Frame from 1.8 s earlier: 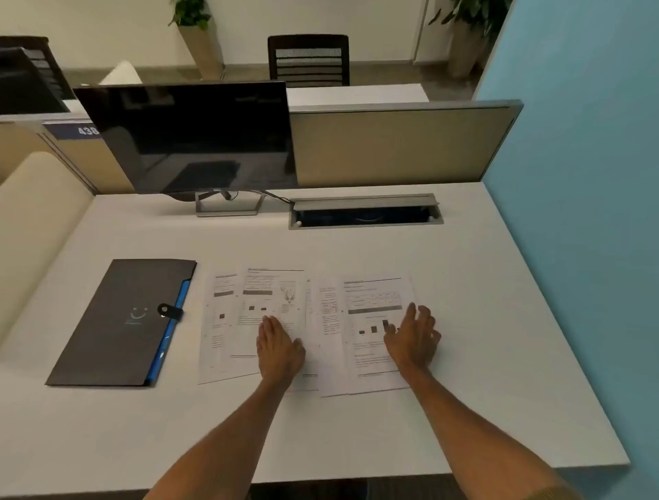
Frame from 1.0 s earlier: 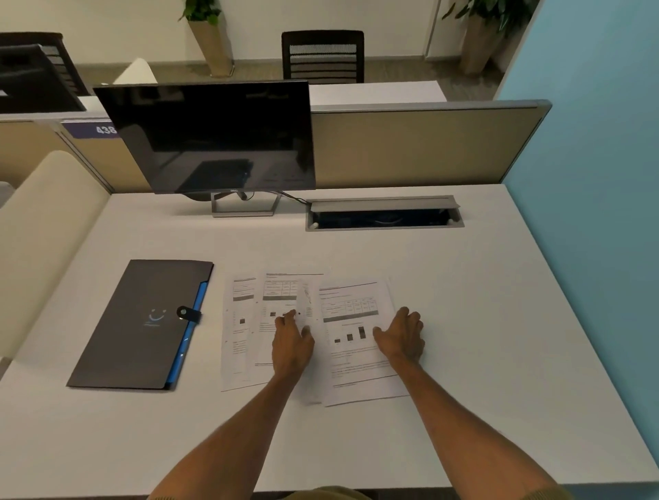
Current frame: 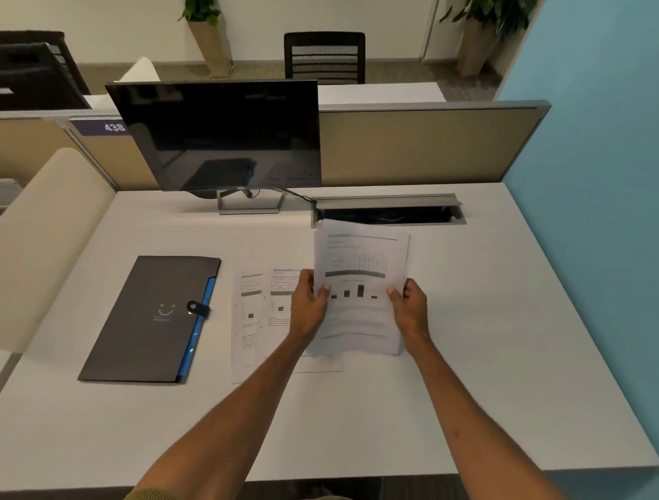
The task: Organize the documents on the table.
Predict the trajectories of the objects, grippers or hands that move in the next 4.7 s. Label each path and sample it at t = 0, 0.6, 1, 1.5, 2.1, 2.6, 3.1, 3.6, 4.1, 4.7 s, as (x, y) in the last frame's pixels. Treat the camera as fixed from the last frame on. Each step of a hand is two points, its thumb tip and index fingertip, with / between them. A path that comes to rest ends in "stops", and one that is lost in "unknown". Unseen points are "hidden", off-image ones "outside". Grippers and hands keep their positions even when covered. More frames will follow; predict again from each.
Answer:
stack of printed papers: (359, 289) (381, 275) (360, 284) (315, 317) (287, 315) (276, 319) (283, 296) (286, 276) (287, 272) (279, 317)
left hand: (328, 283)/(321, 278) (349, 283)/(346, 272) (327, 279)/(323, 272) (267, 310)/(258, 296) (241, 319)/(226, 303) (245, 313)/(238, 304) (247, 292)/(240, 287) (250, 288)/(242, 278) (253, 283)/(248, 278) (229, 317)/(224, 310)
right hand: (391, 289)/(392, 286) (396, 300)/(410, 286) (395, 283)/(397, 279) (352, 306)/(351, 309) (321, 304)/(327, 297) (308, 310)/(313, 300) (317, 280)/(320, 282) (310, 282)/(324, 261) (319, 286)/(324, 278) (317, 304)/(318, 312)

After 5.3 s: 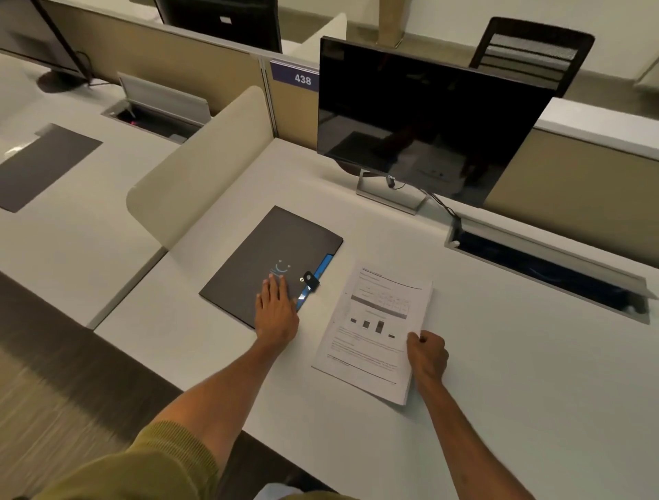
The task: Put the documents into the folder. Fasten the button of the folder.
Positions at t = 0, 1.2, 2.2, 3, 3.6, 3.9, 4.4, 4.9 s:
stack of printed papers: (374, 330) (369, 336) (375, 324) (323, 289) (312, 286) hidden hidden hidden
dark gray folder with blue dividers: (272, 268) (279, 267) (279, 272) (273, 270) (281, 272) (283, 272) (284, 274) (301, 287)
left hand: (294, 298)/(279, 276) (259, 284)/(270, 257) (257, 264)/(264, 249) (267, 271)/(273, 259) (284, 282)/(287, 275) (288, 287)/(290, 284) (296, 294)/(296, 289) (338, 316)/(330, 300)
right hand: (414, 339)/(413, 348) (403, 352)/(398, 352) (419, 338)/(415, 337) (365, 297)/(360, 294) (318, 285)/(318, 291) (308, 285)/(307, 290) (323, 294)/(327, 292) (357, 296)/(363, 291)

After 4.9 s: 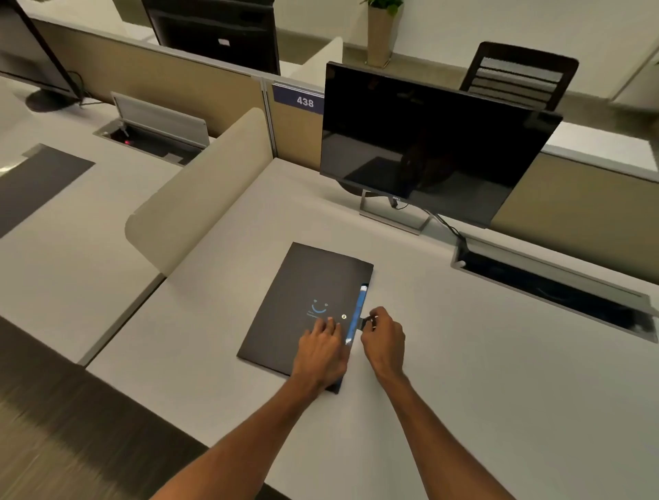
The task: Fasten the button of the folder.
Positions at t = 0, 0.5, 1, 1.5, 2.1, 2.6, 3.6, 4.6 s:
dark gray folder with blue dividers: (309, 313) (309, 311) (308, 311) (309, 311) (312, 313) (302, 291) (299, 220) (299, 210)
left hand: (350, 344)/(339, 327) (335, 334)/(336, 306) (333, 340)/(341, 310) (335, 341)/(341, 311) (309, 325)/(308, 297) (292, 305)/(289, 279) (285, 227)/(284, 208) (290, 220)/(290, 200)
right hand: (368, 323)/(374, 316) (355, 329)/(359, 315) (345, 336)/(352, 313) (347, 324)/(354, 314) (355, 342)/(361, 315) (314, 317)/(333, 292) (304, 240)/(324, 222) (312, 230)/(330, 212)

